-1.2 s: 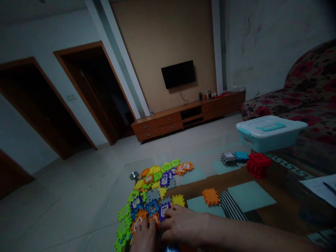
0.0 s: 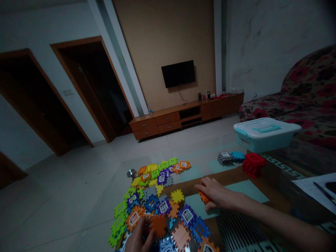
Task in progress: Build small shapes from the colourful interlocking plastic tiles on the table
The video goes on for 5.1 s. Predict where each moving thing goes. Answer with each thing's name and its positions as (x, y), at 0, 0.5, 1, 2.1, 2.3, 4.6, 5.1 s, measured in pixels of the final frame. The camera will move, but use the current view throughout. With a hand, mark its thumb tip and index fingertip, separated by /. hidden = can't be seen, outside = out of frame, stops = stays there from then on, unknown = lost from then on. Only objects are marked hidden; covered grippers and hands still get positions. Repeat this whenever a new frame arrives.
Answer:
plain orange tile: hidden (162, 224) (171, 212) (208, 192) (208, 192) hidden hidden
plain orange tile: (181, 236) (194, 208) (204, 188) hidden hidden hidden hidden
plain orange tile: (174, 209) (174, 209) (174, 209) (174, 209) (174, 209) (187, 197) (208, 184)

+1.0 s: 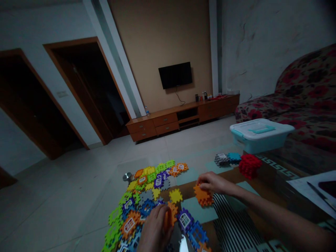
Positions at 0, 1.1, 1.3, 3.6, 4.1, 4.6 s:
plain orange tile: (139, 173) (139, 173) (139, 173) (139, 173) (140, 170) (139, 166)
plain orange tile: (168, 217) (208, 194) (208, 194) hidden hidden hidden
plain orange tile: (173, 211) (173, 211) (173, 211) (184, 202) (205, 187) (202, 192)
left hand: (168, 226)/(170, 209) (205, 201)/(206, 187) (207, 206)/(205, 185) (125, 199)/(130, 190) (144, 173)/(146, 168) (143, 169)/(142, 162)
right hand: (202, 186)/(198, 187) (215, 193)/(212, 196) (213, 190)/(212, 194) (191, 212)/(177, 201) (211, 197)/(199, 182) (208, 204)/(194, 186)

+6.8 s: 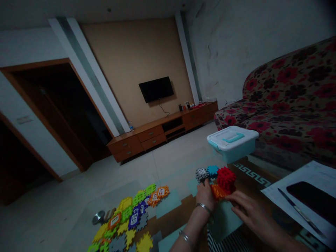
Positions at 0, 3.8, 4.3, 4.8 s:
stack of orange tiles: (218, 191) (210, 191) (212, 193) (212, 193)
left hand: (218, 204)/(208, 181) (215, 218)/(202, 189) (201, 231)/(190, 197) (199, 244)/(188, 206)
right hand: (233, 208)/(224, 204) (219, 188)/(208, 178) (206, 184)/(191, 173) (203, 189)/(187, 178)

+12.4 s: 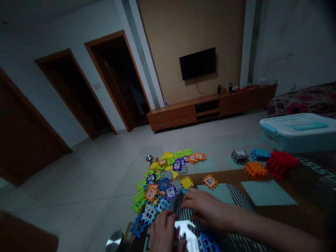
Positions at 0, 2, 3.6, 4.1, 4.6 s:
purple tile with square window: (170, 192) (178, 193) (179, 190) hidden hidden
left hand: (167, 237)/(169, 217) (142, 231)/(141, 217) unknown
right hand: (193, 220)/(183, 215) (184, 234)/(177, 211) (209, 208)/(197, 197) (175, 199)/(172, 192) (183, 186)/(182, 188)

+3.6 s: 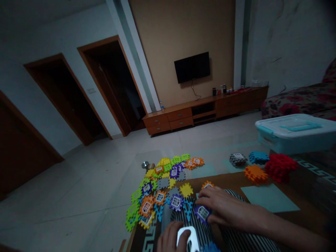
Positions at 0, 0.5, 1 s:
right hand: (209, 221)/(196, 209) (173, 211)/(170, 203) (181, 195)/(180, 197)

